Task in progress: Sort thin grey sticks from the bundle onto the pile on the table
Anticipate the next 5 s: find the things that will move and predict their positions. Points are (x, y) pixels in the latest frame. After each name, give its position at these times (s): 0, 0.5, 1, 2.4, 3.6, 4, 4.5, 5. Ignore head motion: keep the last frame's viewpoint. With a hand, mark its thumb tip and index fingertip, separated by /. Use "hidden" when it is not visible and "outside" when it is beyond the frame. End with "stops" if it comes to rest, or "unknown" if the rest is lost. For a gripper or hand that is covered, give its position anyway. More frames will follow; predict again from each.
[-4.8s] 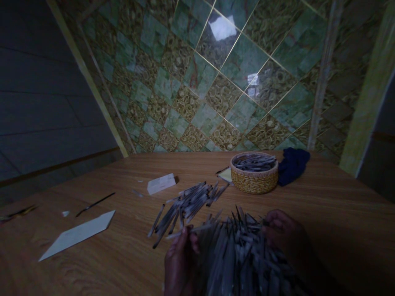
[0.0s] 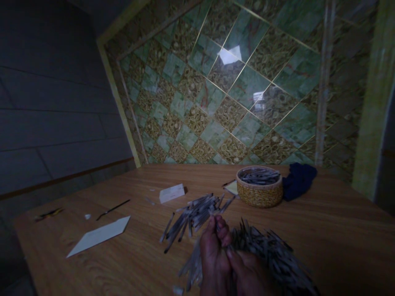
thin grey stick: (223, 243) (208, 232) (225, 257) (221, 239) stops
left hand: (217, 217)/(221, 221) (203, 210)/(206, 213) (232, 240)/(236, 250) (218, 233)/(221, 234) (218, 233)/(218, 238) stops

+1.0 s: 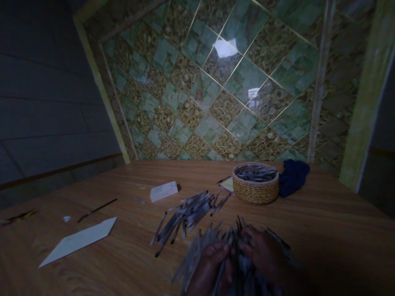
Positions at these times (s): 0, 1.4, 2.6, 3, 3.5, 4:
thin grey stick: (223, 263) (218, 242) stops
left hand: (230, 244)/(235, 254) (215, 237)/(217, 237) (214, 237)/(214, 242) stops
right hand: (245, 245)/(240, 239) (234, 248)/(239, 260) (231, 253)/(236, 253) (234, 252)/(237, 259) (238, 255)/(239, 254) (236, 254)/(236, 259)

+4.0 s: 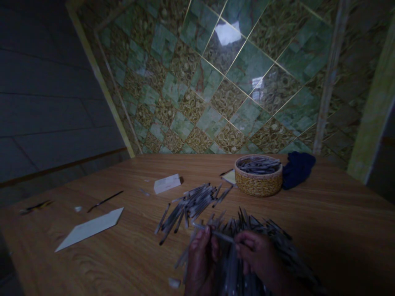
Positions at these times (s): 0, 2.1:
left hand: (212, 227)/(212, 231) (215, 243)/(221, 239)
right hand: (236, 245)/(235, 249) (264, 226)/(263, 232)

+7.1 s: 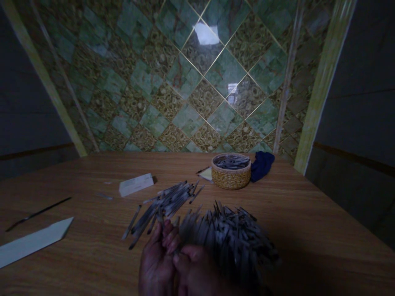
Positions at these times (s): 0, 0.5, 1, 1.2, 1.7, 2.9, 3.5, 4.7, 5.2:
thin grey stick: (169, 241) (168, 231) (213, 253) (218, 260) (223, 258) (222, 254) stops
left hand: (165, 225)/(166, 227) (161, 214)/(166, 216) (218, 232)/(222, 246) (224, 237)/(229, 255) (226, 244)/(230, 265) (223, 245)/(224, 264) stops
right hand: (174, 251)/(167, 267) (227, 256)/(225, 258) unknown

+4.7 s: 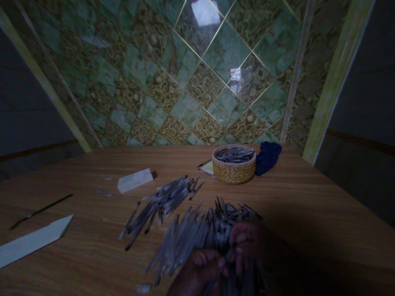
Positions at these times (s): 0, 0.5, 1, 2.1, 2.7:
left hand: (224, 257)/(225, 278) (224, 255)/(225, 276) (224, 256)/(225, 276) (198, 233)/(195, 227) (195, 237)/(196, 230)
right hand: (233, 249)/(232, 246) (232, 243)/(234, 244) (234, 249)/(233, 248) (240, 229)/(237, 230) unknown

